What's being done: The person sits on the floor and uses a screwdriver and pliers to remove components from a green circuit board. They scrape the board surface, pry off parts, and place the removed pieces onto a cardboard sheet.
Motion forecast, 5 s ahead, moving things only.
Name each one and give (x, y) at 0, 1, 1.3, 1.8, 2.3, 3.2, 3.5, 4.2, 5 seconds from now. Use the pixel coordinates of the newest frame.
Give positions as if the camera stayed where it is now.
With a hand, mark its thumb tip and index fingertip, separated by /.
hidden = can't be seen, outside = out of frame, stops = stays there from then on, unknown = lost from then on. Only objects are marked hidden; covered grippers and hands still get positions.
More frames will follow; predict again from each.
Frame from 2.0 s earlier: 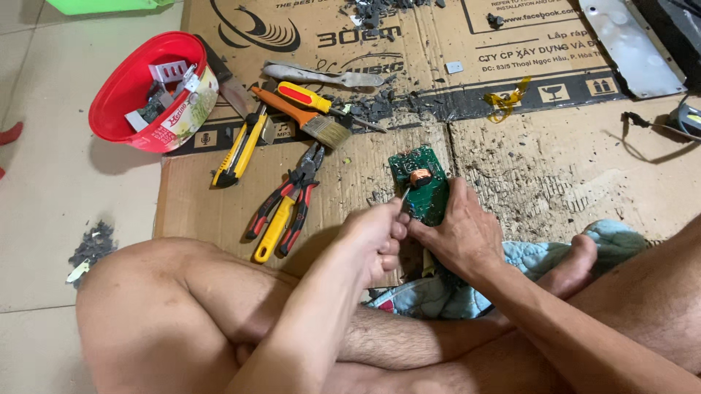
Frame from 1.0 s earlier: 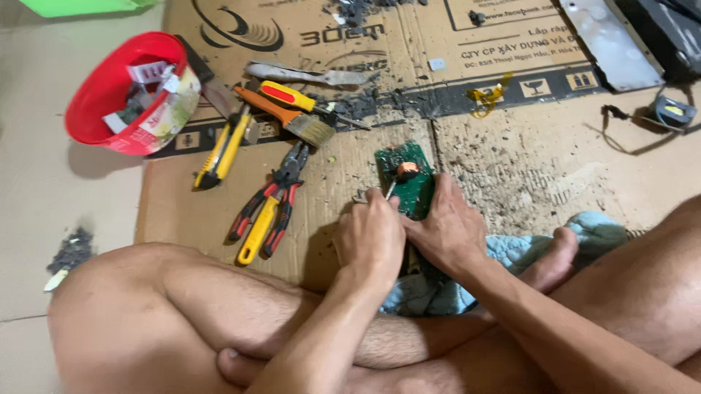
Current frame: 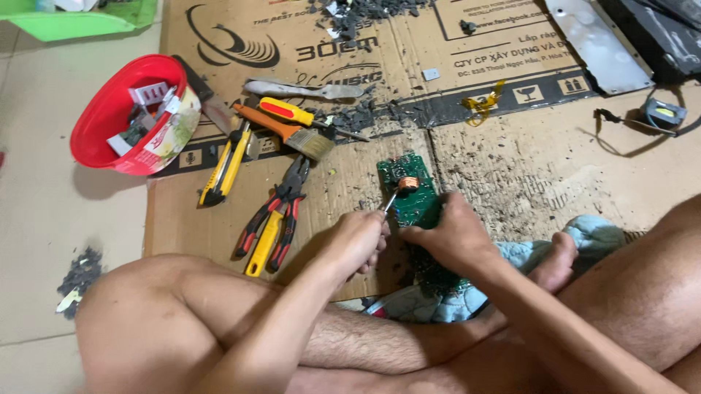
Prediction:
green circuit board: (418, 217) (419, 215) (417, 214) (413, 217) (418, 213) (438, 204) (446, 205) (439, 221) (451, 240)
amber-handled screwdriver: (387, 209) (390, 199) (400, 188) (401, 188) (396, 199) (342, 228) (341, 236) (355, 221) (355, 221)
red and black pliers: (283, 201) (283, 201) (283, 201) (283, 201) (283, 201) (283, 201) (283, 201) (287, 194) (353, 200)
left hand: (377, 219)/(386, 239) (387, 201)/(375, 219) (377, 236)/(370, 243) (356, 191)/(364, 162) (397, 207)/(389, 235) (346, 236)/(340, 240) (337, 243)/(322, 226) (299, 228)/(267, 214) (322, 225)/(325, 202)
right hand: (396, 239)/(437, 206) (410, 248)/(447, 231) (403, 252)/(445, 232) (411, 254)/(441, 234) (407, 248)/(446, 230) (438, 214)/(436, 224) (455, 210)/(452, 207) (437, 213)/(453, 218) (468, 217)/(480, 223)

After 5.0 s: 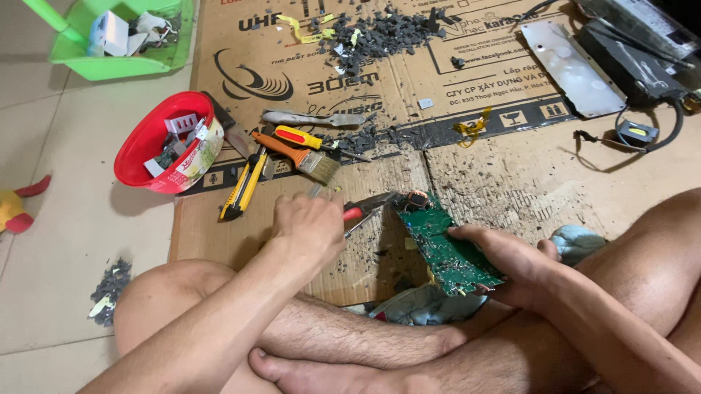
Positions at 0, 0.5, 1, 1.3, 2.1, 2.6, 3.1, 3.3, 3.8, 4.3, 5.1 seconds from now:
green circuit board: (445, 247) (446, 247) (454, 249) (455, 240) (469, 234) (458, 241) (451, 237) (453, 239) (447, 234) (443, 251) (449, 250)
red and black pliers: (355, 211) (365, 218) (380, 228) (379, 222) (375, 231) (392, 234) (370, 224) (367, 219) (371, 232) (378, 208) (350, 229)
left hand: (328, 233)/(331, 213) (338, 231)/(343, 215) (353, 235)/(357, 225) (363, 241)/(350, 252) (377, 250)/(369, 261) (397, 242)/(401, 253) (376, 246)/(372, 254) (375, 244)/(366, 254) (366, 267)/(355, 269) (383, 236)/(372, 242) (421, 273)/(420, 252)
right hand: (458, 225)/(472, 233) (455, 224)/(470, 233) (441, 225)/(451, 234) (453, 216)/(449, 237) (463, 208)/(457, 229) (453, 222)/(446, 238) (442, 215)/(443, 239) (443, 219)/(450, 238) (449, 217)/(458, 225) (439, 240)/(455, 256) (405, 214)/(425, 199)

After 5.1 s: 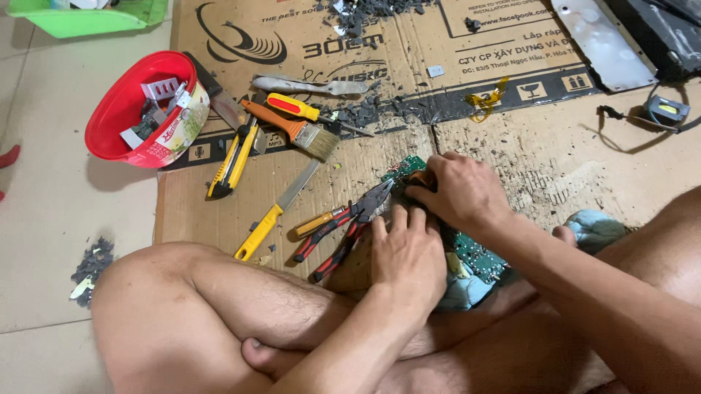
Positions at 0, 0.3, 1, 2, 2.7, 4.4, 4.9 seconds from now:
green circuit board: (458, 235) (456, 234) (452, 216) (450, 217) (472, 194) (462, 213) (452, 218)
red and black pliers: (353, 217) (353, 217) (353, 217) (353, 217) (361, 213) (405, 198) (394, 203)
left hand: (426, 259)/(425, 236) (435, 243)/(428, 234) (433, 244)/(426, 231) (358, 228)/(338, 190) (354, 252)/(338, 215) (404, 228)/(398, 231) (392, 234)/(381, 244)
right hand: (411, 195)/(433, 179) (406, 193)/(432, 178) (422, 161)/(437, 153) (442, 222)/(464, 194) (460, 191)/(439, 184) (463, 160)/(467, 176) (453, 172)/(452, 173)

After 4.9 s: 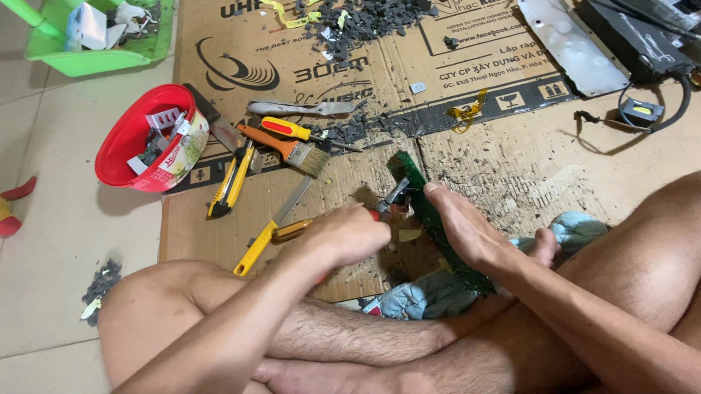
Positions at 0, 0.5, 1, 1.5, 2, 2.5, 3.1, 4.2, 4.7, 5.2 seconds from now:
green circuit board: (434, 224) (450, 213) (445, 224) (435, 208) stops
red and black pliers: (377, 212) (381, 209) (359, 198) (383, 225) (369, 223) (316, 243) (333, 229) stops
small dark ferrite core piece: hidden (426, 176) (391, 155) (412, 180) (431, 197) (436, 203) (397, 238) (400, 241) (396, 231) (407, 219)
left hand: (378, 242)/(369, 253) (367, 225)/(361, 211) (368, 215)/(365, 230) (383, 241)/(384, 244) (375, 249)/(368, 245) (392, 229)/(385, 223) (396, 248)/(399, 236) (393, 240)/(398, 239) (388, 221)/(393, 233) (398, 225)/(398, 218)
right hand: (429, 180)/(435, 182) (451, 162)/(439, 183) (444, 172)/(425, 202) (418, 183)/(415, 171) (429, 203)/(429, 194) (437, 206)/(435, 199) (407, 246)/(398, 234) (402, 248)/(400, 243) (415, 236)/(409, 226) (419, 226)/(416, 211)

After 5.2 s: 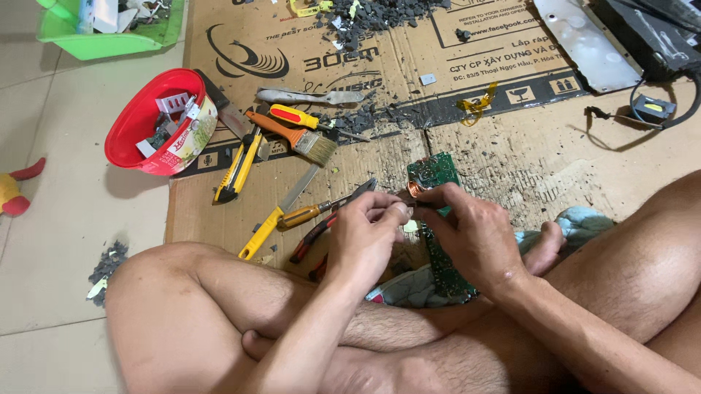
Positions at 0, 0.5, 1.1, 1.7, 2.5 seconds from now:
small dark ferrite core piece: (413, 205) (403, 226) (401, 209) (402, 218) (173, 114)
left hand: (405, 210)/(404, 204) (396, 219)/(403, 229) (395, 221)/(397, 212) (391, 215)/(394, 208) (159, 128)/(179, 128)
right hand: (425, 213)/(422, 198) (415, 227)/(412, 223) (431, 206)/(428, 203) (415, 206)/(409, 207) (442, 199)/(448, 196)

